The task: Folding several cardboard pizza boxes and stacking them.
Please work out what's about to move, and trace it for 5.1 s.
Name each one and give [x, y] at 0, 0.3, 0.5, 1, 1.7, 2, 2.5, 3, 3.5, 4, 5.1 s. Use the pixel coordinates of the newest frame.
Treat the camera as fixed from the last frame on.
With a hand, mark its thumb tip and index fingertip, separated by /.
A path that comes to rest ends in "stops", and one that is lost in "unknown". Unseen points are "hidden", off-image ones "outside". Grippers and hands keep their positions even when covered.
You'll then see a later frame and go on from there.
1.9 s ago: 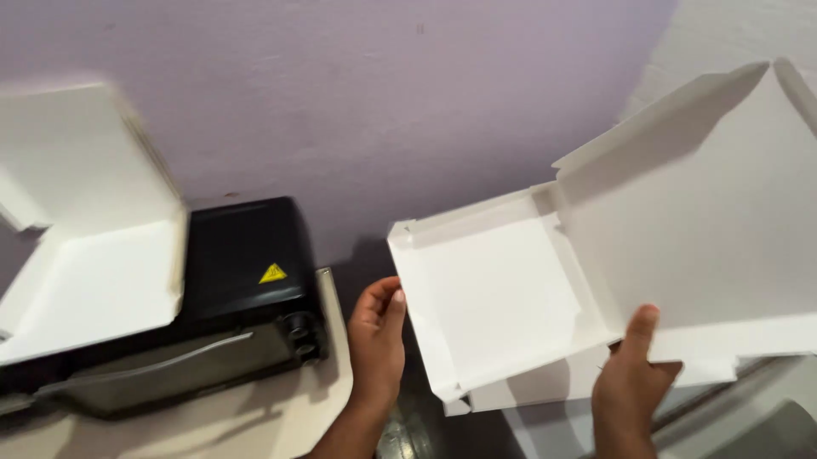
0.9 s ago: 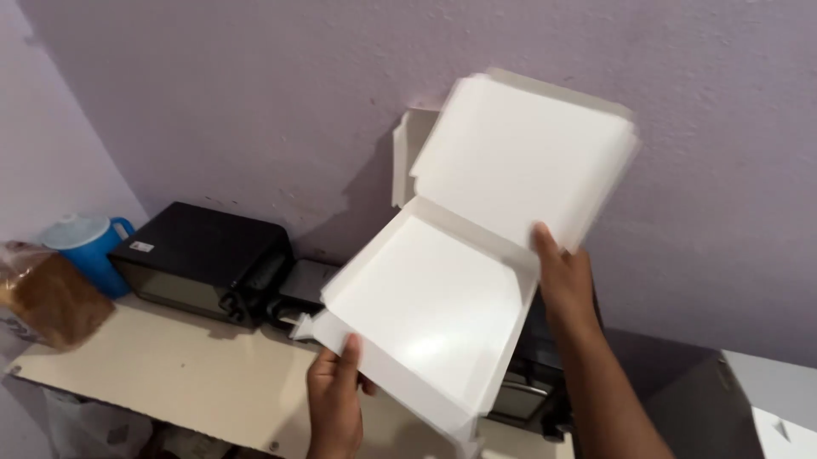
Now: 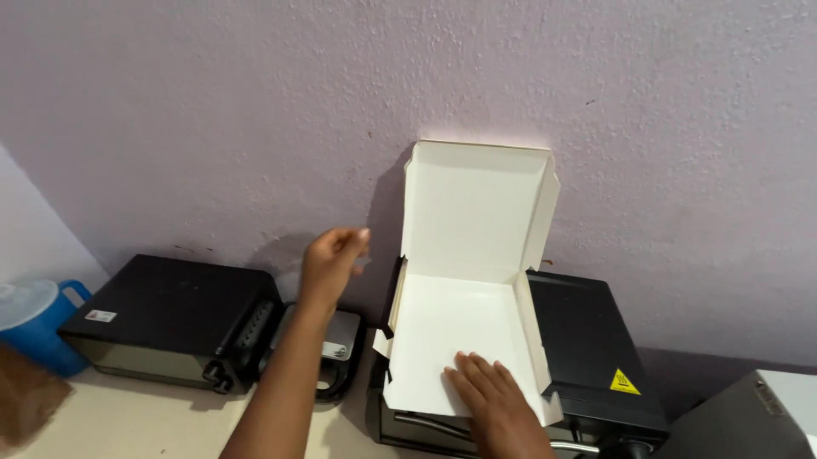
left hand: [362, 234]/[366, 241] [406, 227]/[405, 219] [405, 236]/[418, 222] [417, 211]/[413, 231] [470, 208]/[433, 172] [782, 370]/[718, 302] outside outside outside outside outside
right hand: [467, 417]/[446, 369] [495, 405]/[466, 381] [507, 402]/[473, 385] [460, 410]/[448, 360] [629, 438]/[616, 367] outside outside outside outside outside outside

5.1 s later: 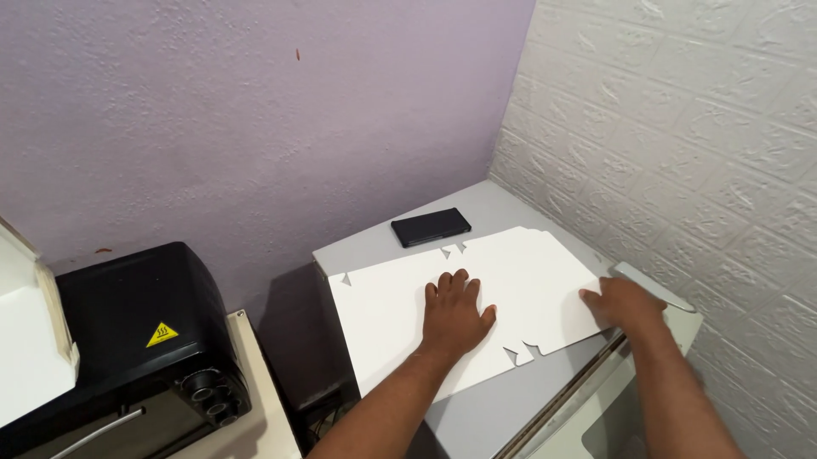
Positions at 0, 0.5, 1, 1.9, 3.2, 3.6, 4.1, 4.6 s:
white cardboard pizza box: [492, 300] [489, 303] [443, 316] [449, 313] [426, 311] [426, 314] [526, 262] [494, 301]
left hand: [490, 312]/[473, 286] [492, 313]/[474, 285] [491, 312]/[473, 282] [479, 308]/[459, 275] [427, 263]/[426, 252] [412, 259]/[422, 250] [387, 285]/[358, 266] [382, 320]/[361, 295]
right hand: [585, 290]/[604, 281] [584, 247]/[527, 262] [449, 287]/[461, 275] [495, 371]/[508, 318] [406, 271]/[433, 263] [456, 404]/[469, 316] [582, 302]/[558, 311] [535, 310]/[608, 285]

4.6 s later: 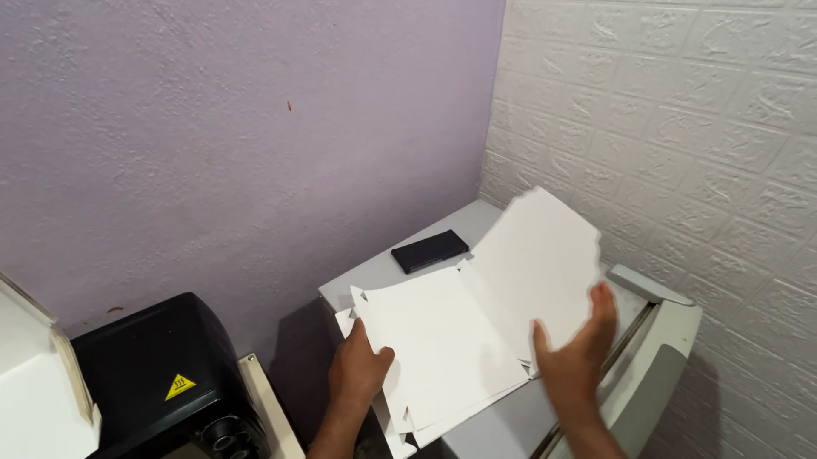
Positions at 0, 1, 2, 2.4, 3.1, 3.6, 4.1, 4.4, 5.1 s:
white cardboard pizza box: [495, 319] [504, 318] [500, 316] [497, 320] [491, 318] [492, 322] [492, 324] [463, 321] [451, 333]
left hand: [389, 350]/[366, 328] [443, 330]/[391, 308] [438, 414]/[413, 374] [418, 391]/[407, 401] [415, 389]/[418, 369] [414, 388]/[418, 367] [483, 374]/[476, 376] [444, 371]/[442, 369] [445, 391]/[444, 389]
right hand: [535, 323]/[601, 291] [452, 385]/[452, 344] [476, 400]/[458, 372] [456, 383]/[467, 383] [423, 377]/[437, 323] [504, 355]/[532, 312] [544, 337]/[533, 329] [515, 372]/[501, 347] [481, 378]/[497, 351]

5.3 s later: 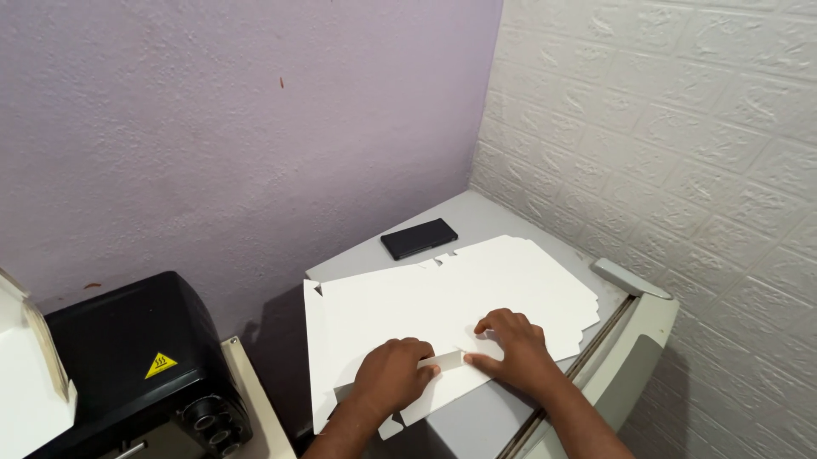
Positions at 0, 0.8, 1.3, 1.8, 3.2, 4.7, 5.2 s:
white cardboard pizza box: [437, 316] [405, 324] [410, 321] [403, 322] [396, 356] [403, 353] [406, 357]
left hand: [437, 372]/[429, 371] [399, 386]/[393, 365] [459, 355]/[449, 355] [450, 351]/[453, 340] [441, 294]/[434, 275] [445, 319]/[445, 290] [447, 318]/[445, 289]
right hand: [468, 364]/[481, 333] [486, 366]/[482, 339] [480, 347]/[496, 349] [483, 344]/[528, 286] [527, 325]/[535, 309] [505, 444]/[472, 419] unknown

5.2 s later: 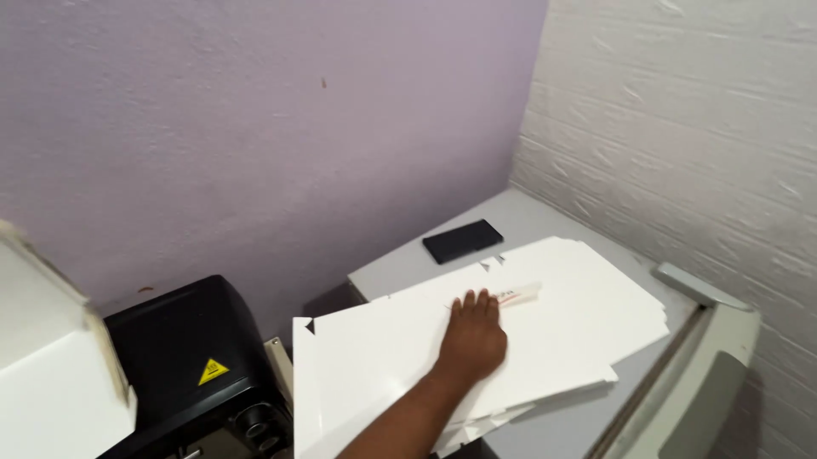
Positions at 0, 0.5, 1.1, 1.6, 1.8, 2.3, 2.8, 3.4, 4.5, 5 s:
white cardboard pizza box: [444, 363] [443, 359] [453, 344] [456, 336] [451, 337] [444, 346] [441, 352] [484, 330] [513, 317] [511, 331]
left hand: [487, 324]/[484, 292] [491, 322]/[488, 292] [467, 272]/[479, 263] [506, 267]/[517, 261] [551, 279]/[563, 278] [541, 293]/[539, 296] [526, 307]/[538, 296] [463, 276]/[452, 266] [425, 285]/[420, 258] [435, 306]/[429, 282]

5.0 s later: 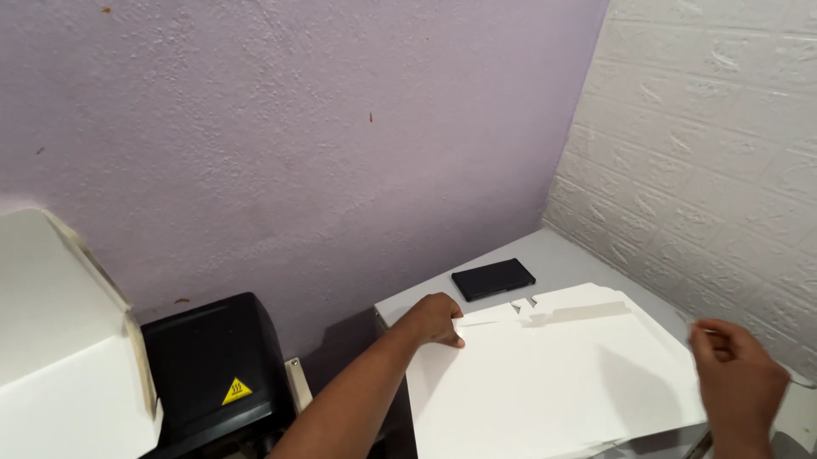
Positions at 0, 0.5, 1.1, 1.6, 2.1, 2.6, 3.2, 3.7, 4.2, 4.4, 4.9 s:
white cardboard pizza box: [543, 382] [553, 378] [545, 383] [551, 387] [560, 385] [586, 369] [568, 380] [579, 375] [564, 359] stops
left hand: [464, 346]/[460, 321] [463, 345]/[461, 323] [459, 377]/[458, 354] [473, 382]/[458, 350] [438, 352]/[423, 327] [454, 354]/[447, 341] [469, 379]/[451, 353] [457, 404]/[465, 371] [466, 436]/[459, 432] [462, 429]/[457, 410] [466, 411]/[466, 399]
right hand: [692, 332]/[699, 330] [483, 325]/[467, 313] [483, 371]/[481, 358] [519, 358]/[528, 341] [517, 347]/[509, 338] [554, 316]/[544, 312] [548, 347]/[543, 315] [556, 458]/[550, 448] [506, 438]/[505, 429] [502, 423]/[494, 412] [511, 433]/[498, 398]

